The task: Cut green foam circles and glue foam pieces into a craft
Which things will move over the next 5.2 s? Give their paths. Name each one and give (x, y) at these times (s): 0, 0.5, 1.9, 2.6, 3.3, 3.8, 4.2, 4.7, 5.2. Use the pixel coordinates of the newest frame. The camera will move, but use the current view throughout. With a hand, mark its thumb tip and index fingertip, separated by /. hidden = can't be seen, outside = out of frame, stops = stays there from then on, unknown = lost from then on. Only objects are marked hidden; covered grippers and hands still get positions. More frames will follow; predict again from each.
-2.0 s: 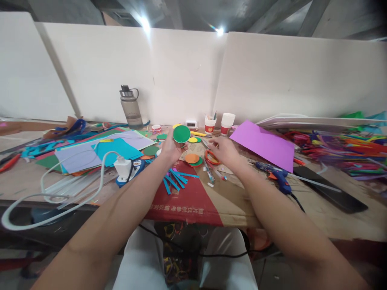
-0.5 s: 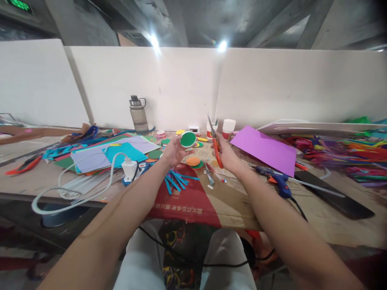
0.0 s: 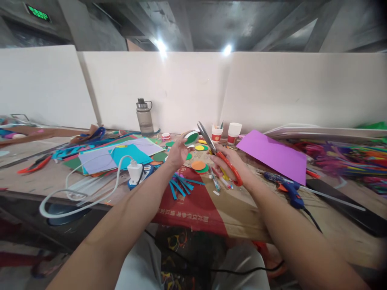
right hand: (208, 160)/(210, 157) (205, 165)/(211, 166) stops

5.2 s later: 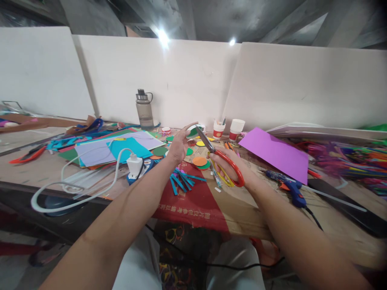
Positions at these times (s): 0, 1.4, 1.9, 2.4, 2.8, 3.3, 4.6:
green foam-topped paper cup piece: (194, 130) (185, 131) (207, 135) (215, 145) (211, 145) (217, 149) (199, 140)
red and yellow handled scissors: (216, 154) (214, 154) (230, 144) (232, 144) (237, 140) (235, 139) (224, 148)
left hand: (191, 131)/(198, 123) (178, 124)/(192, 125) (201, 129)/(210, 129) (211, 141)/(219, 139) (207, 147)/(217, 132) (211, 148)/(220, 138) (197, 134)/(207, 131)
right hand: (207, 156)/(212, 161) (203, 159)/(206, 160) (218, 142)/(223, 142) (220, 143)/(225, 144) (223, 140)/(225, 140) (225, 145)/(231, 131) (215, 149)/(216, 148)

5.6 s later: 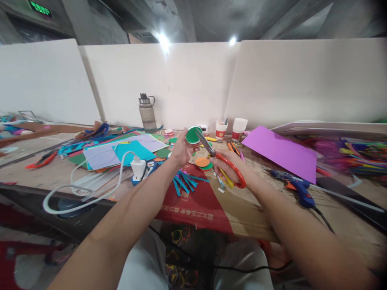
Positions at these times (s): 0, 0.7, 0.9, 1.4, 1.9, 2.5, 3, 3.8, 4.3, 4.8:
left hand: (188, 126)/(201, 129) (194, 130)/(202, 133) (195, 131)/(203, 133) (195, 131)/(201, 134) (195, 131)/(202, 134) (195, 130)/(202, 133) (192, 129)/(200, 128) (192, 132)/(201, 128) stops

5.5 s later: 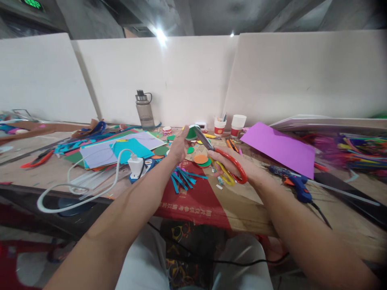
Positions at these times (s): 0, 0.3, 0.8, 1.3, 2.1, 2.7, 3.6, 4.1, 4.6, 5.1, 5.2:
green foam-topped paper cup piece: (192, 133) (188, 133) (189, 136) (189, 136) (190, 137) (206, 150) (206, 152) (206, 151) (205, 150) (188, 136) (188, 136)
red and yellow handled scissors: (222, 149) (223, 148) (221, 148) (221, 149) (223, 146) (225, 141) (227, 142) (226, 140) (224, 142) (220, 147) (220, 147)
left hand: (189, 124)/(197, 131) (186, 123)/(191, 133) (195, 129)/(191, 132) (195, 131)/(192, 131) (197, 132)/(194, 133) (212, 148)/(211, 147) (213, 151)/(214, 149) (213, 150)/(213, 148) (212, 147)/(210, 146) (192, 129)/(190, 129) (192, 128)/(190, 129)

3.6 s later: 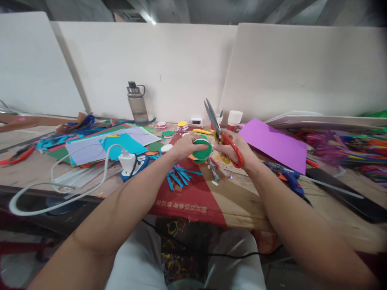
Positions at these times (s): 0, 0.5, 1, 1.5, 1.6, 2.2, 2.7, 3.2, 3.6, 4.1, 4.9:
green foam-topped paper cup piece: (201, 148) (202, 148) (200, 147) (183, 131) (183, 131) (184, 132) (185, 134) (184, 134) stops
red and yellow handled scissors: (223, 138) (222, 137) (220, 138) (215, 143) (215, 143) (216, 144) stops
left hand: (209, 147)/(209, 146) (209, 146)/(208, 144) (208, 143)/(206, 142) (187, 124)/(184, 125) (187, 124)/(185, 124) (188, 124)/(187, 126) (189, 127)/(187, 128) (188, 128)/(187, 128) stops
right hand: (211, 147)/(213, 134) (212, 146)/(214, 132) (209, 145)/(212, 133) (217, 148)/(212, 138) (218, 147)/(213, 138) (219, 147)/(213, 138) (219, 149)/(211, 139) (215, 149)/(211, 138) (219, 149)/(212, 138) (221, 150)/(212, 139) (222, 150)/(212, 139)

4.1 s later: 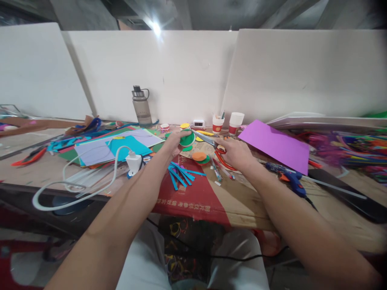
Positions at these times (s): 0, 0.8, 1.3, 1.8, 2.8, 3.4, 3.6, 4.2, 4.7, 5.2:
green foam-topped paper cup piece: (187, 138) (187, 139) (186, 137) (186, 138) (186, 135) (189, 138) (190, 139) (206, 143) (214, 149) (209, 144)
red and yellow handled scissors: (218, 147) (217, 148) (217, 147) (218, 148) (218, 146) (219, 146) (220, 145) (222, 139) (229, 135) (226, 135)
left hand: (192, 133)/(191, 131) (191, 132)/(191, 132) (189, 131)/(189, 131) (191, 132)/(191, 132) (190, 131)/(190, 130) (193, 131)/(190, 130) (195, 132)/(191, 131) (208, 138)/(202, 133) (215, 147)/(215, 148) (207, 137)/(208, 137)
right hand: (223, 150)/(214, 140) (224, 151)/(215, 141) (219, 150)/(213, 139) (223, 150)/(213, 139) (222, 151)/(214, 139) (223, 150)/(216, 139) (220, 148)/(216, 139) (209, 146)/(215, 137) (215, 140)/(221, 132) (214, 142)/(220, 133)

